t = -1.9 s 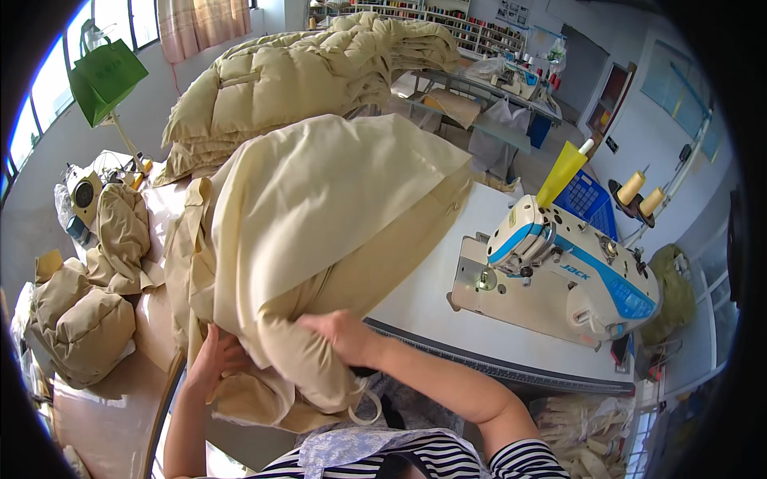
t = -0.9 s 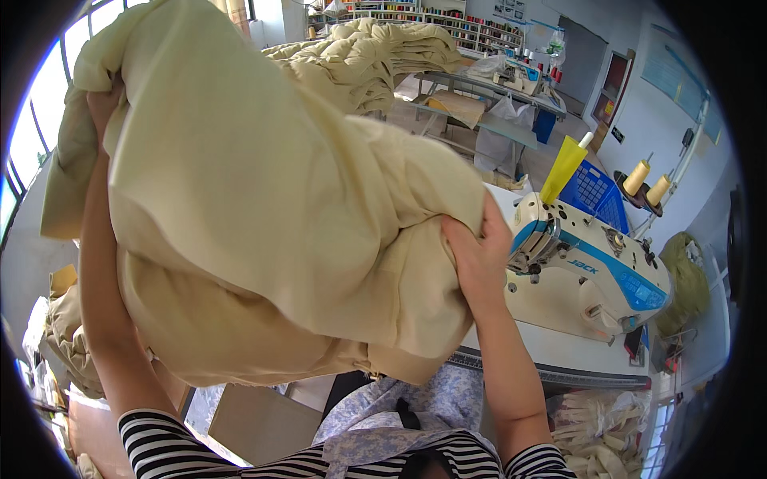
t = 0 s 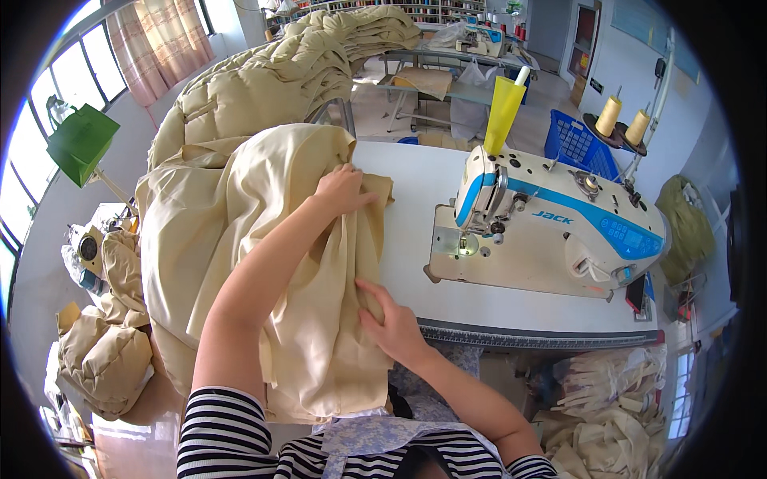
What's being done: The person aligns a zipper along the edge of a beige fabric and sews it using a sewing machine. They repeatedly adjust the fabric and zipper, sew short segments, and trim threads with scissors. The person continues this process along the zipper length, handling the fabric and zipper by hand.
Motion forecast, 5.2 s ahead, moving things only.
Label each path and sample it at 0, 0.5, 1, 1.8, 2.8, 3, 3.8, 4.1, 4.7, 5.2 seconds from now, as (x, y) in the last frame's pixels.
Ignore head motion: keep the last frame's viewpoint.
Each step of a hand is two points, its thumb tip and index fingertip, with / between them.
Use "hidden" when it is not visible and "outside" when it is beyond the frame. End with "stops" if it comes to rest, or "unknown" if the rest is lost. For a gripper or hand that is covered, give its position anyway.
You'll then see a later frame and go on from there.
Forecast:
beige padded jacket with lining: (282, 263) (271, 270) (265, 259) (306, 253) (320, 263) (321, 271) (324, 255) (320, 246) (323, 243) (318, 251)
left hand: (379, 193)/(359, 172) (311, 193)/(316, 198) (192, 110)/(198, 93) (420, 241)/(437, 232) (412, 267)/(430, 245) (377, 247)/(392, 226) (398, 319)/(424, 302) (411, 321)/(428, 314) (409, 321)/(424, 315) (428, 342)/(443, 338)
right hand: (358, 311)/(363, 281) (376, 268)/(387, 250) (336, 213)/(341, 203) (406, 347)/(387, 323) (441, 373)/(447, 350) (407, 391)/(400, 383) (434, 370)/(429, 374) (567, 408)/(567, 405) (589, 402)/(585, 407) (538, 415)/(533, 423)

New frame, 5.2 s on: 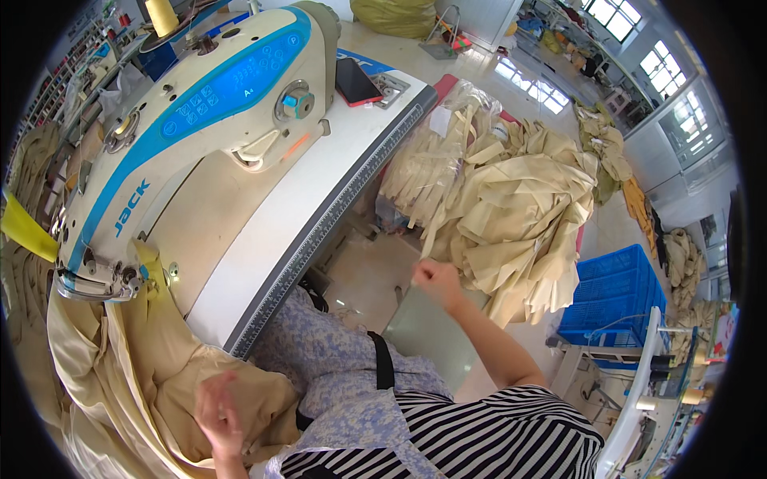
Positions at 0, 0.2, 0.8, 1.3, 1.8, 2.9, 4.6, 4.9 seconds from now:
beige padded jacket with lining: (144, 383) (144, 383) (144, 383) (144, 383) (144, 383) (144, 383) (144, 383) (166, 384)
long beige zipper: (430, 237) (400, 268) (287, 317) (148, 431) (186, 439) (246, 457) (295, 427) (312, 401)
left hand: (232, 389)/(235, 371) (328, 343)/(336, 336) (246, 369)/(243, 359) (84, 436)/(84, 408) (102, 398)/(110, 379) (170, 392)/(182, 388) (175, 400)/(179, 391) (189, 314)/(182, 299)
right hand: (411, 270)/(418, 278) (363, 328)/(375, 332) (349, 314)/(354, 315) (277, 423)/(280, 418) (219, 432)/(210, 407) (162, 382)/(164, 376) (262, 374)/(263, 367) (297, 379)/(297, 378)

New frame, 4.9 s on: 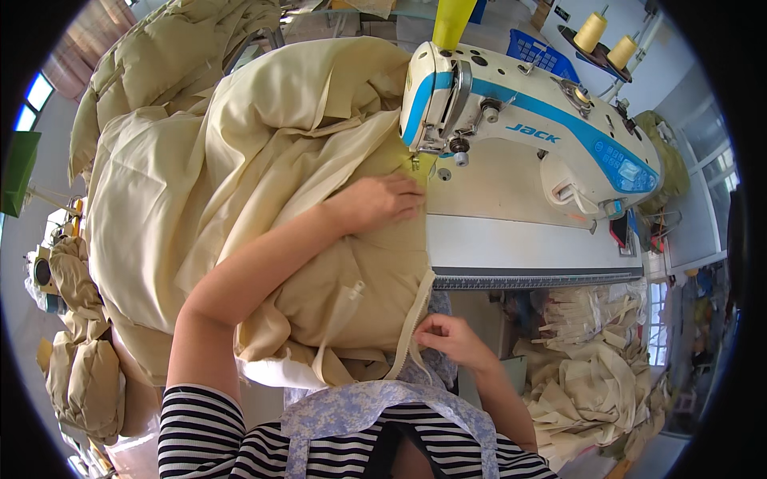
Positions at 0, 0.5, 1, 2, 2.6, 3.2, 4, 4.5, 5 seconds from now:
long beige zipper: (395, 359) (375, 304) (388, 304) (391, 295) stops
left hand: (415, 210)/(423, 196) (404, 207)/(414, 192) (411, 208)/(419, 191) (403, 219)/(418, 193) (403, 213)/(414, 186) (407, 207)/(417, 179) (406, 203)/(418, 176) (403, 203)/(408, 189) (402, 203)/(412, 188)
right hand: (409, 335)/(407, 334) (389, 175)/(391, 177) (425, 183)/(430, 185) (427, 188)/(432, 187) (423, 183)/(430, 189) (427, 177)/(436, 185) (427, 176)/(435, 175) (428, 174)/(436, 177) (431, 167)/(438, 172)

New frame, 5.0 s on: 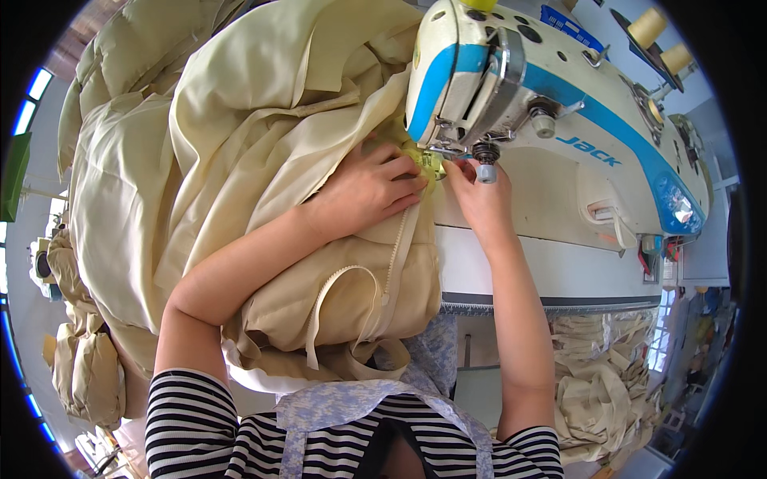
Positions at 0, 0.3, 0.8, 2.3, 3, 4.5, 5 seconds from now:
beige padded jacket with lining: (258, 192) (253, 194) (252, 215) (275, 166) (285, 164) (239, 168) (273, 177)
long beige zipper: (383, 305) (371, 308) (440, 264) (410, 277) (411, 267) (421, 275) (417, 300)
left hand: (407, 201)/(421, 183) (385, 233)/(416, 205) (393, 190)/(408, 175) (411, 210)/(417, 196) (409, 210)/(414, 200) (82, 83)/(81, 65) (384, 255)/(430, 220)
right hand: (447, 159)/(456, 163) (367, 329)/(364, 328) (446, 270)/(434, 248) (416, 263)/(417, 247) (423, 267)/(419, 249) (408, 325)/(382, 300) (392, 327)/(367, 298)

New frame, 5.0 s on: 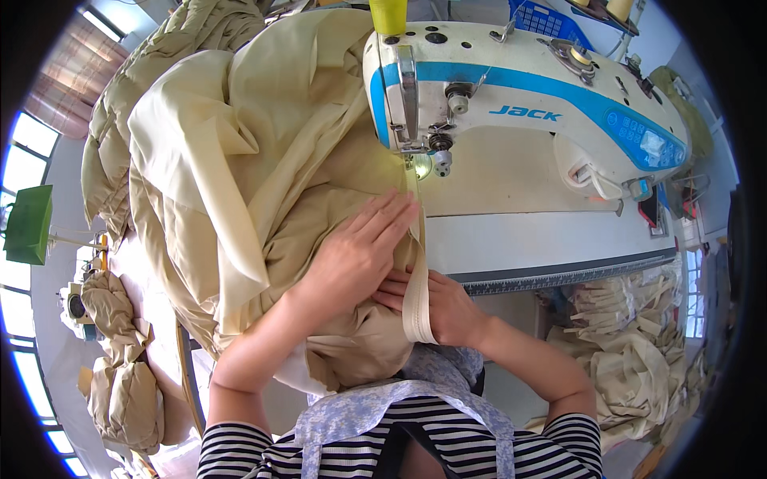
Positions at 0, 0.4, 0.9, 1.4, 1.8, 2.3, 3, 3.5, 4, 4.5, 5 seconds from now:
beige padded jacket with lining: (282, 198) (285, 192) (284, 184) (290, 181) (281, 179) (278, 182) (280, 177) (275, 175) (284, 182) (277, 192) (281, 207)
long beige zipper: (418, 285) (415, 236) (389, 240) (390, 246) (382, 241) (409, 241) (376, 219) (397, 226) (414, 248) (413, 242) (430, 239)
left hand: (382, 248)/(413, 210) (391, 223)/(401, 197) (385, 218)/(395, 200) (386, 223)/(395, 206) (382, 211)/(387, 193) (397, 232)/(403, 210) (385, 199)/(389, 175) (392, 208)/(404, 185) (395, 221)/(410, 204) (398, 207)/(409, 195) (391, 201)/(391, 192)
right hand: (403, 317)/(376, 291) (415, 271)/(406, 259) (435, 222)/(432, 217) (422, 209)/(420, 188) (415, 261)/(405, 238) (423, 270)/(417, 258) (416, 269)/(406, 241) (411, 258)/(408, 236) (410, 274)/(402, 260) (416, 259)/(406, 246) (417, 216)/(425, 191)

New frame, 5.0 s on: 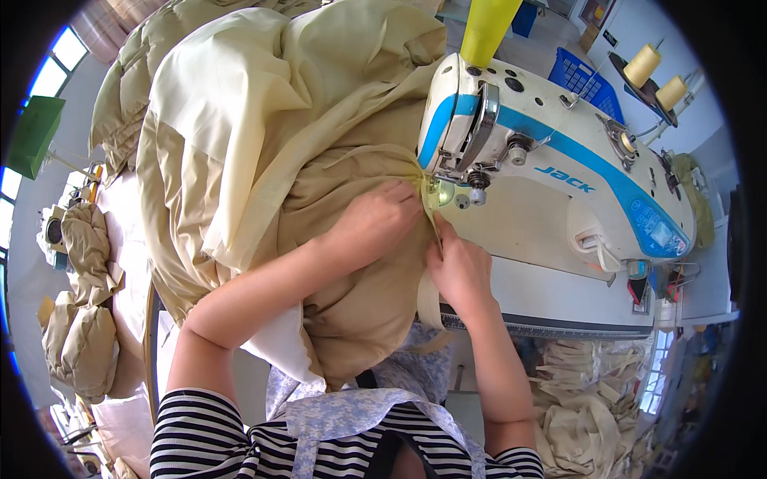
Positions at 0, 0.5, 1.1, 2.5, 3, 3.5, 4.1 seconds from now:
beige padded jacket with lining: (294, 192) (292, 195) (290, 188) (311, 173) (310, 172) (303, 174) (301, 168)
long beige zipper: (431, 263) (445, 269) (427, 232) (394, 273) (403, 271) (410, 276) (405, 260)
left hand: (405, 217)/(407, 208) (420, 207)/(418, 197) (423, 185)/(416, 181) (399, 252)/(420, 235) (397, 244)/(421, 235) (401, 249)/(422, 238) (412, 223)/(427, 211)
right hand: (426, 239)/(439, 216) (433, 242)/(438, 219) (421, 264)/(427, 226) (405, 297)/(402, 283) (405, 319)/(403, 310) (411, 321)/(407, 310) (403, 297)/(401, 287)

